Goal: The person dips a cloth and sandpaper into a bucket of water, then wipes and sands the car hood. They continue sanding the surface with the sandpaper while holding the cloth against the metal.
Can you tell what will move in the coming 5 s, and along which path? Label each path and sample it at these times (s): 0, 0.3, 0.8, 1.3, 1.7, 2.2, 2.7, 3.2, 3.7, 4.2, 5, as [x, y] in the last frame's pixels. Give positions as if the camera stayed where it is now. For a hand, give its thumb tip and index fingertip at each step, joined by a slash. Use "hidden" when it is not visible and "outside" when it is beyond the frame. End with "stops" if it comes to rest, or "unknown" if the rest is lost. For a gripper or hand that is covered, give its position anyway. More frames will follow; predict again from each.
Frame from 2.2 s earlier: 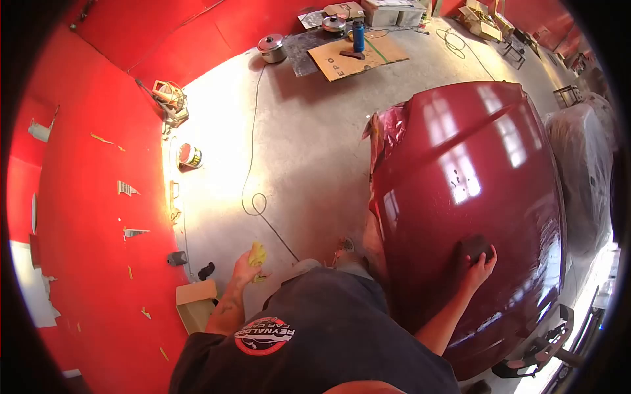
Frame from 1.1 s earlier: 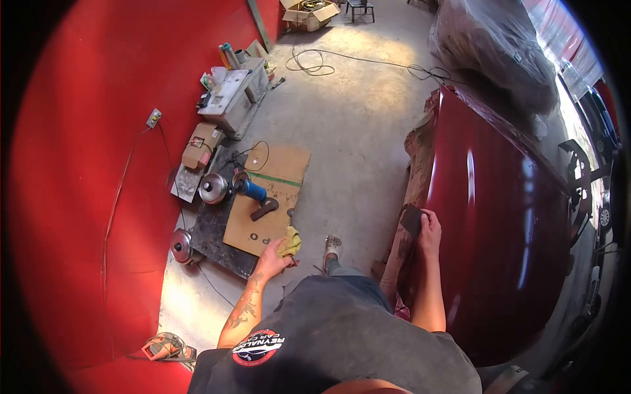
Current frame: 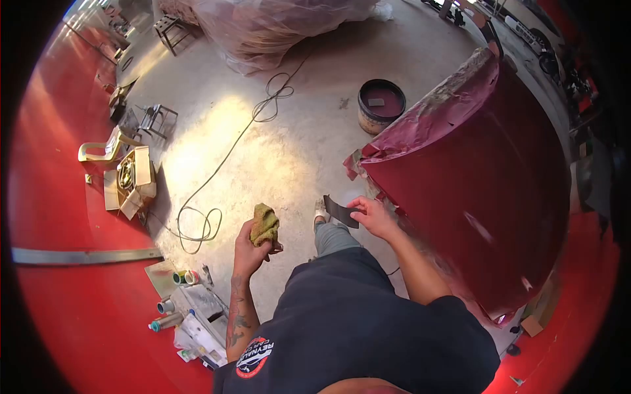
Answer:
yellow cloth: [263, 226] [283, 131] [376, 85] [376, 92] [376, 96] [429, 68] [480, 167] [530, 247] [535, 282] [468, 185] [531, 234]
gray sandpaper sheet with tan backing: [341, 212] [383, 133] [433, 180] [359, 216] [275, 252] [256, 282] [322, 344] [347, 376] [432, 377] [491, 365] [523, 324]
left hand: [269, 242]/[264, 220] [284, 144]/[276, 114] [373, 87]/[378, 82] [374, 118]/[375, 111] [376, 98]/[377, 95] [431, 59]/[433, 61] [474, 181]/[485, 162] [529, 264]/[534, 248] [530, 297]/[536, 291] [477, 187]/[468, 170] [532, 250]/[537, 241]
right hand: [354, 211]/[350, 203] [396, 130]/[396, 130] [434, 182]/[442, 189] [300, 252]/[301, 264] [261, 239]/[264, 247] [249, 278]/[249, 280] [312, 341]/[319, 346] [343, 379]/[341, 381] outside/[382, 393] [489, 368]/[491, 367] [524, 327]/[526, 326]

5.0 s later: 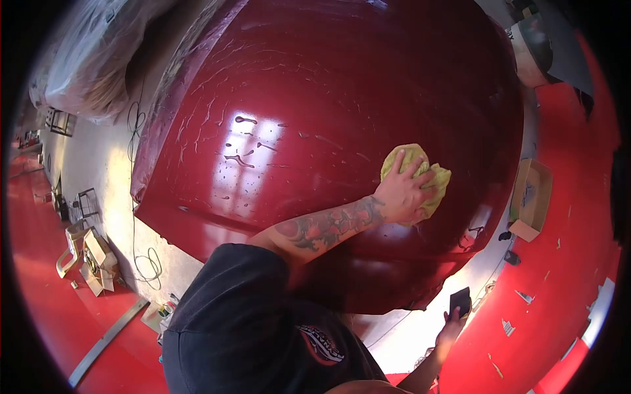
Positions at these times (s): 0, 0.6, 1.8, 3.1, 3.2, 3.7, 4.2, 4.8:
yellow cloth: [415, 180] [463, 165] [322, 183] [326, 181] [327, 181] [327, 182] [323, 185] [307, 182]
gray sandpaper sheet with tan backing: [459, 302] [373, 151] [480, 169] [478, 236] [492, 232] [482, 238] [468, 247] [421, 208]
left hand: [421, 212]/[434, 191] [458, 169]/[460, 149] [330, 202]/[313, 178] [331, 198]/[316, 175] unknown
right hand: [458, 309]/[468, 302] [354, 178]/[363, 149] [460, 170]/[478, 156] [464, 233]/[482, 225] [484, 227]/[495, 223] [474, 233]/[486, 233] [452, 247]/[475, 236] [396, 224]/[416, 195]

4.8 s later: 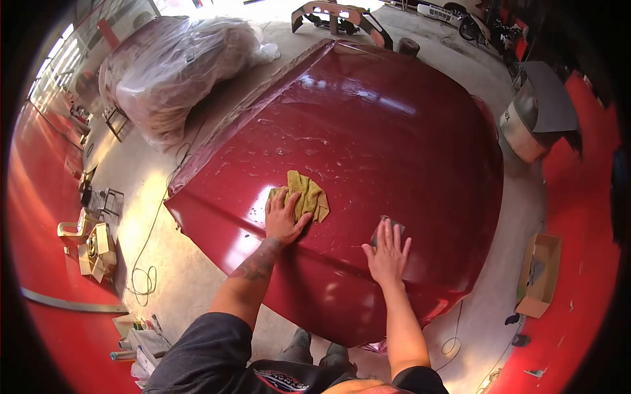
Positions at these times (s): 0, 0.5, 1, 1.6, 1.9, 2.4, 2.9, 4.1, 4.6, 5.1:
yellow cloth: [300, 198] [286, 195] [284, 193] [268, 189] stops
gray sandpaper sheet with tan backing: [387, 232] [326, 223] [351, 236] [353, 223] [399, 229] [317, 193] [393, 187] [461, 184] [398, 149] [324, 146]
left hand: [310, 215]/[297, 192] [298, 209]/[285, 188] [297, 209]/[286, 189] [278, 205]/[270, 183] [277, 205]/[270, 183] [276, 207]/[270, 184] [276, 207]/[269, 183] [277, 206]/[270, 182] [276, 207]/[269, 184] [281, 207]/[270, 187]
right hand: [365, 244]/[384, 222] [304, 239]/[321, 214] [328, 243]/[351, 224] [327, 225]/[351, 210] [380, 230]/[401, 214] [296, 204]/[315, 182] [365, 187]/[389, 177] [446, 176]/[465, 177] [381, 154]/[397, 142] [306, 155]/[320, 139]

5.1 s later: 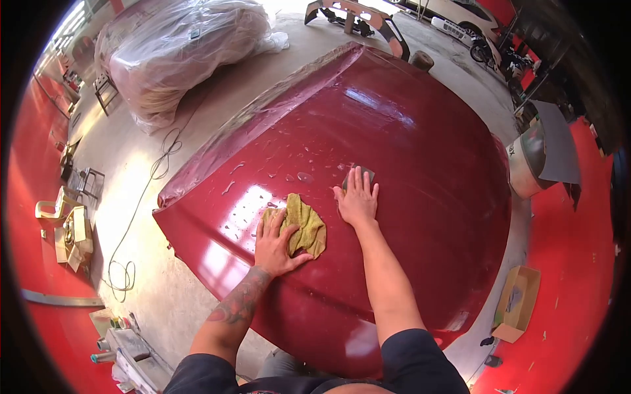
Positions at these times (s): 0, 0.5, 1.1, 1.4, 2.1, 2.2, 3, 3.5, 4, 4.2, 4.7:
yellow cloth: [295, 227] [420, 227] [275, 216] [267, 221] [266, 219] [265, 219] [266, 222] [263, 224] [269, 221] [278, 224] [283, 226]
gray sandpaper sheet with tan backing: [359, 180] [345, 224] [388, 201] [471, 257] [474, 247] [458, 230] [354, 196] [441, 241] [465, 279] [394, 241] [439, 300]
left hand: [308, 251]/[296, 225] [422, 238]/[418, 214] [289, 235]/[282, 209] [283, 243]/[277, 217] [283, 243]/[277, 217] [283, 243]/[277, 216] [282, 245]/[275, 218] [282, 245]/[276, 218] [283, 243]/[276, 217] [283, 240]/[277, 215] [285, 238]/[278, 215]
right hand: [337, 188]/[354, 170] [326, 242]/[340, 217] [367, 204]/[389, 190] [459, 253]/[474, 249] [461, 241]/[477, 239] [445, 223]/[463, 221] [331, 205]/[351, 184] [422, 239]/[443, 231] [453, 270]/[470, 268] [366, 246]/[391, 232] [418, 295]/[442, 292]

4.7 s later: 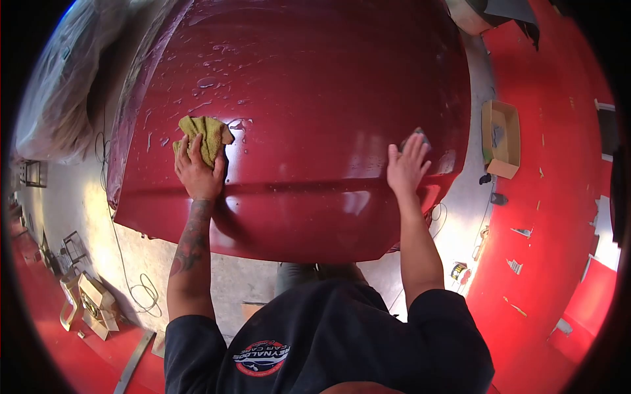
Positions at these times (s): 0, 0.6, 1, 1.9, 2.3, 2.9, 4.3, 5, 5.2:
gray sandpaper sheet with tan backing: [416, 144] [414, 146] [405, 124] [355, 166] [348, 182] [290, 158] [420, 60] [335, 51] [301, 61]
left hand: [219, 151]/[198, 133] [217, 152]/[197, 133] [216, 152]/[196, 134] [332, 160]/[324, 148] [304, 153]/[291, 132] [202, 144]/[183, 131] [206, 146]/[189, 132] stops
right hand: [390, 144]/[416, 134] [387, 149]/[411, 139] [382, 135]/[402, 115] [378, 149]/[366, 151] [365, 182]/[364, 161] [281, 184]/[273, 147] [398, 45]/[418, 43] [305, 50]/[327, 34] [280, 74]/[287, 49]

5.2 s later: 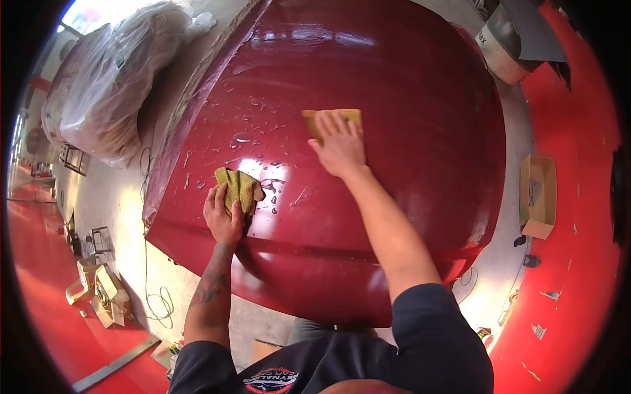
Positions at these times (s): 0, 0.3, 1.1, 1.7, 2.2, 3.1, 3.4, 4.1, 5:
yellow cloth: [239, 191] [237, 189] [226, 196] [224, 199] [287, 190] stops
gray sandpaper sheet with tan backing: [333, 127] [467, 161] [311, 201] [346, 220] [397, 220] [460, 226] [494, 217] [468, 241] [361, 248]
left hand: [236, 202]/[223, 185] [239, 200]/[223, 184] [239, 202]/[223, 186] [252, 203]/[224, 179] [308, 190]/[300, 172] [292, 197]/[278, 172] [290, 191]/[274, 170] stops
right hand: [312, 139]/[321, 114] [448, 146]/[468, 145] [295, 217]/[305, 184] [322, 231]/[335, 202] [370, 222]/[393, 201] [442, 220]/[461, 209] [477, 213]/[491, 207] [451, 239]/[470, 232] [339, 264]/[356, 236]

